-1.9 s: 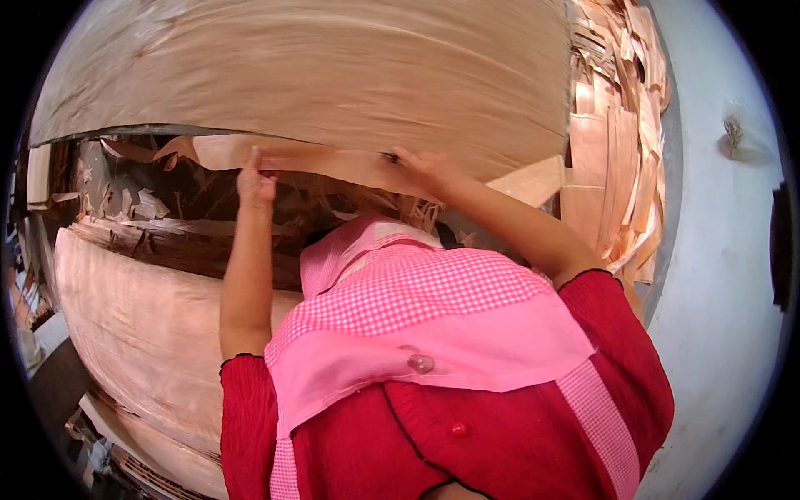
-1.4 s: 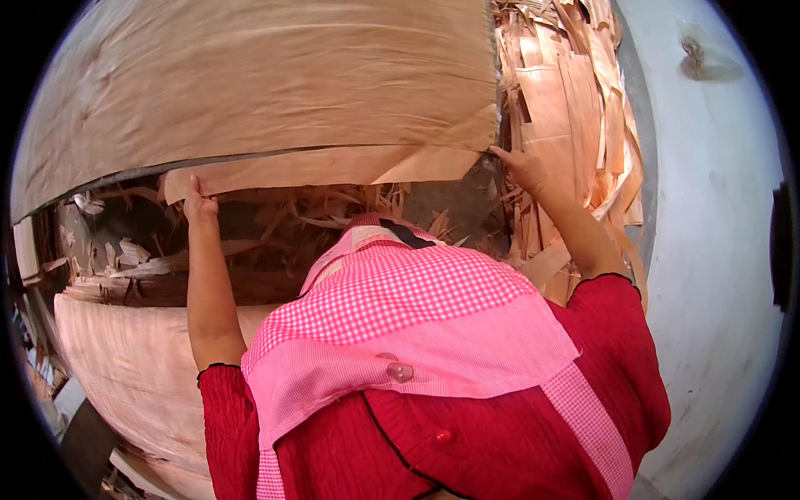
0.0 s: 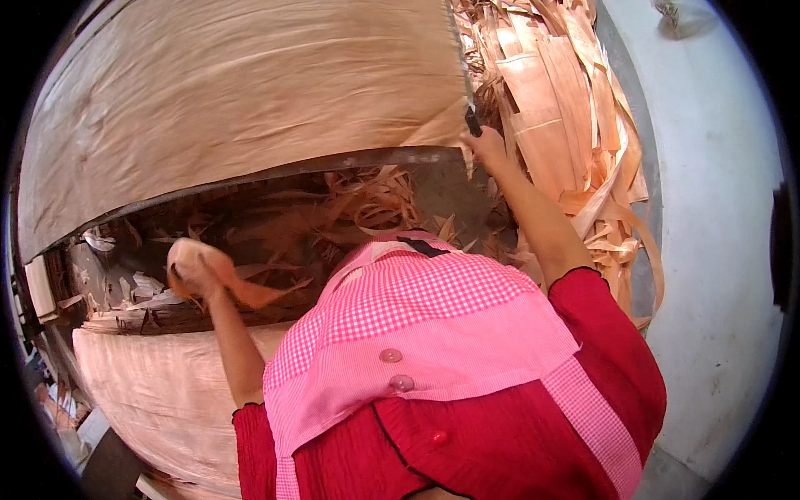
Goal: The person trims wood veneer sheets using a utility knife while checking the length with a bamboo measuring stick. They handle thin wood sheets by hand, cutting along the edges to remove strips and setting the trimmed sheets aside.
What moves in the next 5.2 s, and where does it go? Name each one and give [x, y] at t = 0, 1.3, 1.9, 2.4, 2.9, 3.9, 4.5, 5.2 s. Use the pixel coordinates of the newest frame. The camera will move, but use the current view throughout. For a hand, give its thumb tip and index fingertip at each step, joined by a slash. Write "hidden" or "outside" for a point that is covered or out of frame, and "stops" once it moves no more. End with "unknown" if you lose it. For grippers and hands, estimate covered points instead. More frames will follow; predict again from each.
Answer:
black utility knife: [472, 122] [458, 117] [461, 159] [469, 59] [467, 61] [157, 171] [118, 373] [59, 328]
long narrow veneer strip: [212, 265] [382, 141] [381, 147] [380, 144] [376, 161] [203, 366] [130, 398] [69, 344]
white paper tape strip: hidden hidden hidden [456, 71] [472, 97] [295, 226] [140, 387] [63, 340]
left hand: [193, 256]/[179, 260] [420, 157]/[427, 138] [420, 164]/[423, 149] [418, 169]/[415, 154] [431, 155]/[422, 148] [186, 365]/[174, 362] [132, 393]/[130, 391] [61, 346]/[63, 342]
right hand: [458, 137]/[469, 139] [458, 138]/[465, 143] [467, 168]/[465, 160] [457, 70]/[455, 68] [469, 75]/[472, 74] [216, 236]/[197, 213] [134, 386]/[131, 382] [64, 334]/[65, 332]

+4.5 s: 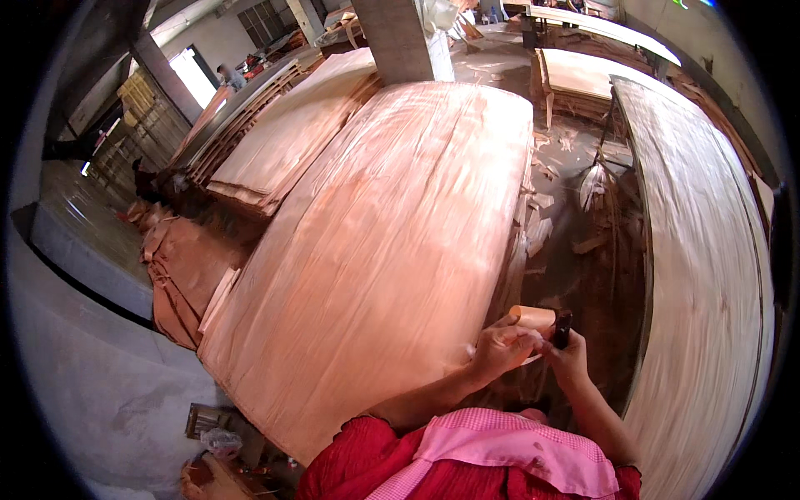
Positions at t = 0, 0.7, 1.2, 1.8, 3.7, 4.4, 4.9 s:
black utility knife: [561, 330] [589, 152] [576, 68] [575, 53] [602, 63] [594, 74] [596, 78]
long narrow veneer strip: [531, 319] [573, 159] [557, 59] [557, 37] [623, 60] [653, 49] [658, 99]
white paper tape strip: [534, 357] [577, 147] [564, 59] [561, 41] [610, 64] [581, 66] hidden
left hand: [535, 339]/[537, 331] [572, 136]/[574, 142] [553, 47]/[554, 49] [554, 29]/[553, 28] [636, 38]/[638, 39] [646, 49]/[648, 48] [656, 97]/[663, 99]
right hand: [538, 342]/[542, 335] [583, 159]/[583, 159] [566, 69]/[568, 70] [571, 54]/[570, 54] [604, 62]/[602, 64] [597, 73]/[595, 77] [601, 80]/[596, 81]

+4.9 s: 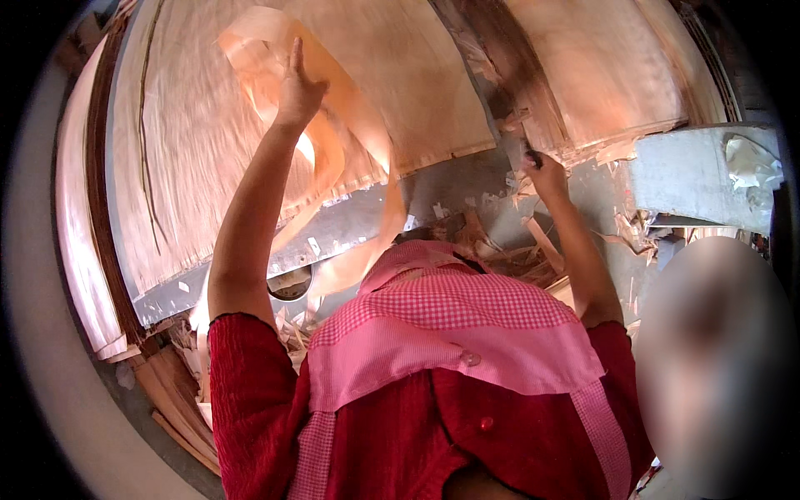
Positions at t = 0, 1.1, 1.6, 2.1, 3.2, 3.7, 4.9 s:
black utility knife: [531, 156] [320, 117] [325, 52] [347, 74] [396, 150] [373, 158] [396, 186]
long narrow veneer strip: [312, 87] [266, 119] [243, 64] [206, 108] [226, 96] stops
left hand: [323, 73]/[301, 40] [232, 147]/[234, 151] [175, 72]/[180, 70] [323, 113]/[324, 109] [365, 125]/[374, 117] [373, 132]/[383, 113] [379, 155]/[385, 117]
right hand: [517, 166]/[524, 159] [299, 114]/[293, 113] [287, 54]/[299, 63] [318, 82]/[325, 81] [390, 163]/[394, 163] [376, 168]/[381, 153] [393, 204]/[408, 181]

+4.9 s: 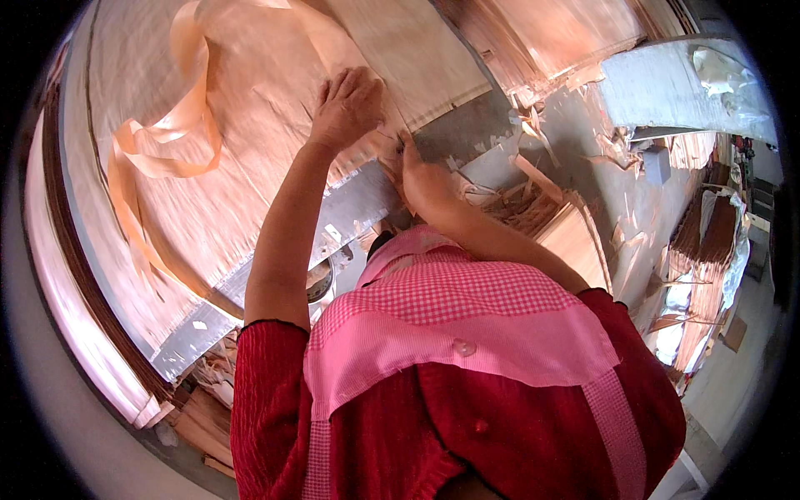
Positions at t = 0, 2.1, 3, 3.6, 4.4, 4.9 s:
black utility knife: [402, 147] [346, 96] [579, 121] [367, 109] [490, 77] [473, 72]
white paper tape strip: hidden [451, 107] [544, 119] [455, 133] [486, 128] [482, 132]
large wood veneer sheet: [262, 100] [262, 100] [262, 100] [262, 100] [262, 100] [293, 37]
left hand: [375, 121]/[373, 80] [378, 138]/[373, 122] [386, 130]/[369, 100] [380, 161]/[371, 137] [402, 158]/[380, 127] [374, 151]/[366, 143]
right hand: [405, 167]/[414, 140] [362, 109]/[372, 106] [563, 128]/[559, 129] [381, 129]/[388, 128] [474, 89]/[483, 84] [466, 84]/[477, 71]

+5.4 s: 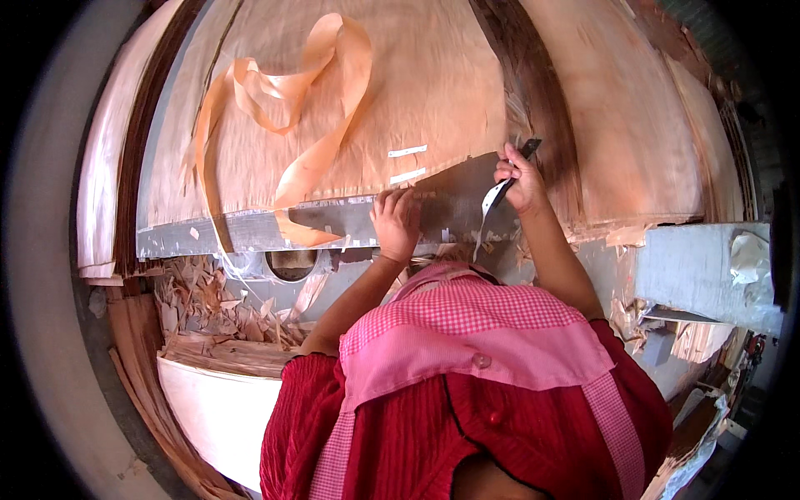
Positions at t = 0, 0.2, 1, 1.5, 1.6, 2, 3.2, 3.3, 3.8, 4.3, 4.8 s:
black utility knife: [515, 169] [515, 158] [516, 159] [520, 151] [521, 149] [523, 158] [526, 177] [524, 181] [586, 224] [599, 255] [592, 276]
long narrow veneer strip: [304, 82] [304, 82] [304, 82] [304, 82] [304, 82] [304, 82] [304, 82] [304, 82] [304, 82] [303, 83] [247, 96]
white paper tape strip: [488, 207] [488, 200] [489, 206] [491, 201] [493, 199] [492, 213] [500, 228] [501, 232] [509, 241] [531, 259] [549, 276]
large wood veneer sheet: [375, 75] [372, 71] [371, 65] [374, 61] [375, 61] [379, 71] [378, 80] [339, 34] stops
left hand: [415, 209]/[408, 192] [414, 202]/[402, 194] [401, 173]/[406, 175] [405, 172]/[410, 179] [407, 175]/[410, 182] [391, 244]/[390, 246] [416, 225]/[407, 193] [417, 224]/[407, 193] [394, 247]/[401, 232] [342, 120]/[330, 79] [262, 109]/[255, 104]
right hand: [509, 148]/[511, 151] [505, 144]/[507, 148] [504, 146]/[506, 148] [506, 140]/[509, 144] [508, 138]/[510, 141] [506, 151]/[507, 154] [504, 173]/[508, 172] [503, 178]/[508, 177] [583, 208]/[576, 204] [599, 235]/[599, 232] [595, 261]/[594, 261]

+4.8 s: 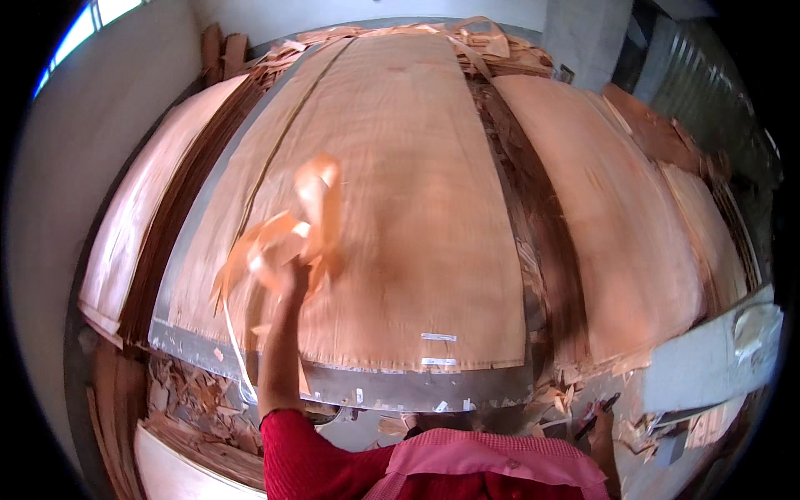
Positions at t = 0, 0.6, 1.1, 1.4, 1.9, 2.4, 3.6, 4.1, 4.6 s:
black utility knife: [596, 416] [626, 354] [623, 242] [599, 175] [542, 93] hidden [396, 68] [395, 83] [398, 65]
long narrow veneer strip: [290, 237] [290, 277] [376, 172] [397, 102] [401, 62] [382, 71] [393, 84] stops
white paper tape strip: [556, 422] [607, 351] [609, 267] [595, 187] hidden hidden hidden hidden hidden
left hand: [305, 258]/[298, 252] [378, 331]/[358, 329] [457, 226]/[434, 221] [461, 143]/[444, 136] [442, 85]/[431, 80] [394, 66]/[385, 62] [397, 82]/[390, 81] [392, 84]/[385, 83] [397, 80]/[385, 80]
right hand: [599, 404]/[599, 403] [621, 348]/[619, 347] [616, 238]/[613, 236] [592, 171]/[589, 171] [537, 97]/[537, 99] [504, 83]/[504, 87] [400, 66]/[397, 67] [401, 79]/[396, 82] [397, 66]/[393, 68]

